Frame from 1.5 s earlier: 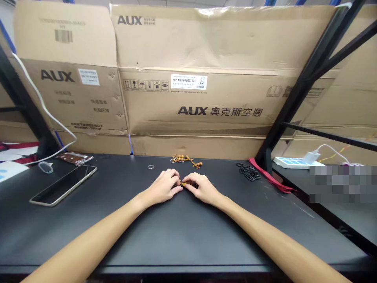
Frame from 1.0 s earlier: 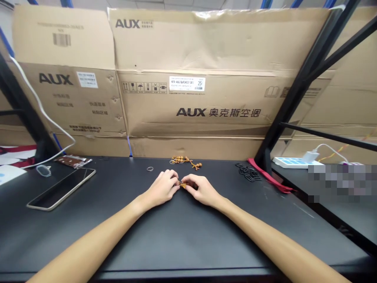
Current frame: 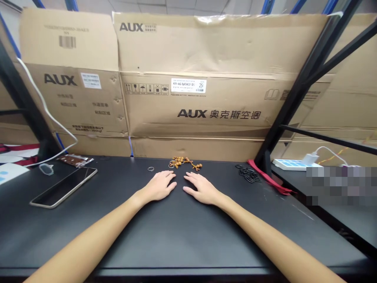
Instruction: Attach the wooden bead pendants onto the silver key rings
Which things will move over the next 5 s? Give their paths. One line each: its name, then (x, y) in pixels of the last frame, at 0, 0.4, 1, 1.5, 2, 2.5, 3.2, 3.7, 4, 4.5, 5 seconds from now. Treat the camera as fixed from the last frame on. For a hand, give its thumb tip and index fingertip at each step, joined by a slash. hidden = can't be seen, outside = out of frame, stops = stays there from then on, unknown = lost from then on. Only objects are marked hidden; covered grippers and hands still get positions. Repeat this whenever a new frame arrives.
wooden bead pendant: (197, 166) (197, 166) (197, 166) (194, 165) (197, 178) (193, 185) (188, 184) stops
silver key ring: (151, 168) (151, 168) (151, 168) (163, 173) (176, 178) (178, 182) (177, 183) stops
left hand: (176, 183)/(177, 176) (176, 183)/(177, 176) (176, 183)/(177, 176) (167, 176)/(159, 169) (178, 185)/(179, 179) (176, 183)/(180, 186) (176, 183)/(179, 185) (176, 184)/(176, 188) (176, 183)/(176, 187) (178, 181)/(178, 186) (179, 181)/(178, 187)

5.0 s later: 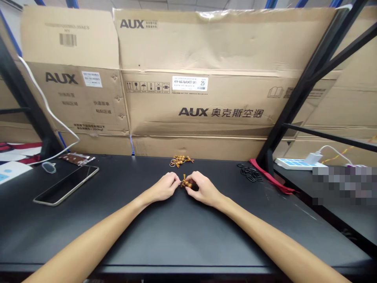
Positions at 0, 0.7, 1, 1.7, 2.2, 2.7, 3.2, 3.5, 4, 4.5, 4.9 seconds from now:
wooden bead pendant: (187, 182) (187, 183) (187, 182) (185, 182) (184, 183) (184, 184) (183, 184) (184, 183) (185, 182) (187, 161) (187, 161)
silver key ring: (180, 183) (179, 185) (180, 183) (179, 184) (180, 184) (180, 184) (180, 184) (181, 184) (181, 184) (184, 165) (184, 165)
left hand: (180, 179)/(179, 186) (181, 188)/(176, 187) (179, 183)/(178, 186) (179, 184)/(179, 186) (180, 186)/(179, 186) (180, 186)/(179, 188) (180, 185)/(179, 188) (181, 186)/(179, 188) (180, 185)/(179, 187) (179, 184)/(179, 176) (179, 184)/(179, 176)
right hand: (189, 187)/(187, 184) (189, 187)/(187, 185) (190, 184)/(187, 184) (191, 183)/(188, 182) (189, 183)/(186, 183) (189, 184)/(185, 184) (188, 184)/(185, 184) (189, 184)/(186, 184) (191, 181)/(189, 178) (187, 187)/(186, 177) (187, 187)/(186, 176)

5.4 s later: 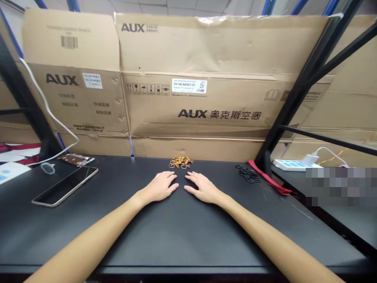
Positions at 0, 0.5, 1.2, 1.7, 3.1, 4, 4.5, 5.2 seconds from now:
wooden bead pendant: (176, 163) (176, 163) (176, 163) (177, 174) (190, 184) (188, 186) (188, 187) (193, 177)
silver key ring: (171, 165) (171, 165) (171, 165) (177, 182) (181, 184) (183, 186) (183, 187) (172, 176)
left hand: (178, 185)/(178, 177) (178, 184)/(178, 177) (174, 176)/(172, 168) (178, 185)/(177, 183) (182, 188)/(181, 189) (182, 186)/(182, 190) (184, 190)/(182, 191) (172, 178)/(171, 180)

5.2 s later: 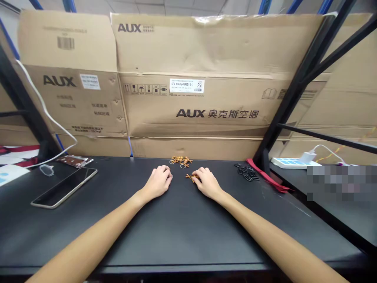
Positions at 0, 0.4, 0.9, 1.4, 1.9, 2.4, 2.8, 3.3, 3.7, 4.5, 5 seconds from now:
wooden bead pendant: (192, 177) (194, 175) hidden hidden hidden hidden hidden (206, 174) stops
wooden bead pendant: (185, 161) (185, 161) (186, 182) (186, 189) (186, 184) (185, 183) (185, 183) (185, 185) (192, 178) (192, 175) (195, 174)
silver key ring: (171, 176) (164, 172) (156, 168) stops
silver key ring: (183, 166) (183, 166) (184, 187) (182, 190) (182, 186) (181, 185) (181, 186) (181, 185) (175, 181) hidden hidden
silver key ring: (171, 162) (171, 162) (171, 162) (171, 162) (171, 162) (171, 162) (171, 162) (171, 162) (171, 162) (171, 162) (179, 171)
left hand: (171, 178)/(171, 180) (184, 175)/(186, 171) (182, 190)/(185, 192) (182, 194)/(181, 197) (182, 187)/(182, 192) (180, 187)/(180, 190) (180, 186)/(180, 191) (180, 186)/(180, 191) (174, 183)/(173, 184) (167, 172)/(168, 167) (178, 176)/(179, 177)
right hand: (194, 177)/(192, 177) (195, 175)/(193, 176) (193, 176)/(188, 173) (188, 186)/(185, 187) (187, 183)/(187, 184) (187, 182)/(187, 184) (187, 182)/(187, 184) (186, 182)/(187, 185) (192, 176)/(191, 177) (193, 176)/(189, 173) (196, 174)/(192, 173)

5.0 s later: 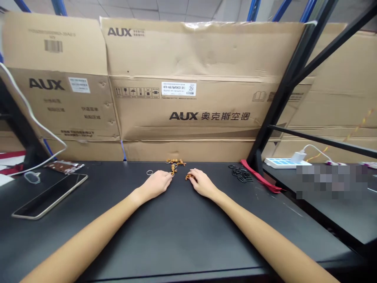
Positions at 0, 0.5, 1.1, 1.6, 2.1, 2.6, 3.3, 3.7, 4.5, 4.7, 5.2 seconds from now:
wooden bead pendant: (173, 168) (176, 190) (178, 191) (179, 189) (178, 189) (178, 190) (180, 187) (179, 186) (177, 188) (180, 187) (185, 182)
silver key ring: (172, 175) (175, 191) (176, 192) (176, 189) (175, 190) (174, 190) (172, 189) (174, 188) (173, 189) (172, 189) (163, 184)
left hand: (171, 179)/(172, 181) (176, 193)/(177, 195) (178, 194)/(176, 195) (176, 191)/(177, 193) (175, 190)/(175, 192) (174, 190)/(174, 194) (175, 193)/(173, 193) (173, 189)/(173, 193) (174, 190)/(173, 194) (175, 191)/(174, 193) (161, 180)/(159, 183)
right hand: (189, 177)/(186, 176) (183, 190)/(177, 188) (180, 188)/(181, 192) (182, 185)/(181, 187) (181, 189)/(181, 191) (179, 189)/(180, 191) (180, 189)/(180, 189) (181, 188)/(180, 188) (180, 188)/(180, 189) (180, 188)/(181, 189) (188, 183)/(187, 183)

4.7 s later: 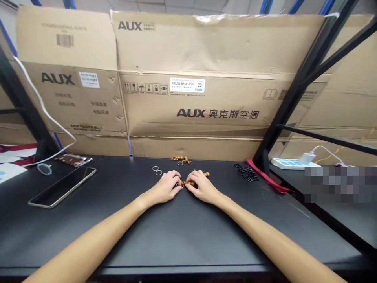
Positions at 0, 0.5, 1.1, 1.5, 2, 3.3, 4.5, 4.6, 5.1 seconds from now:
wooden bead pendant: (187, 183) (191, 178) (192, 175) (193, 174) hidden hidden hidden hidden hidden
wooden bead pendant: (185, 160) (185, 160) (185, 160) (185, 174) (185, 185) (183, 187) (183, 186) (186, 183) (190, 180)
silver key ring: (180, 184) (171, 180) (161, 175) (161, 175) (161, 175) (161, 175) (161, 175) (161, 175) hidden
silver key ring: (180, 164) (180, 164) (181, 163) (183, 181) (181, 190) (179, 188) (178, 188) (179, 187) (169, 180)
left hand: (182, 187)/(180, 189) (168, 175)/(165, 179) (183, 169)/(184, 168) (181, 187)/(184, 186) (179, 192)/(182, 195) (179, 190)/(177, 193) (178, 189)/(178, 193) (178, 188)/(177, 192) (170, 181)/(166, 184)
right hand: (187, 184)/(187, 185) (195, 179)/(193, 179) (194, 177)/(193, 175) (193, 176)/(191, 172) (187, 186)/(187, 187) (186, 186)/(187, 190) (187, 185)/(187, 189) (188, 182)/(188, 186) (193, 178)/(191, 179)

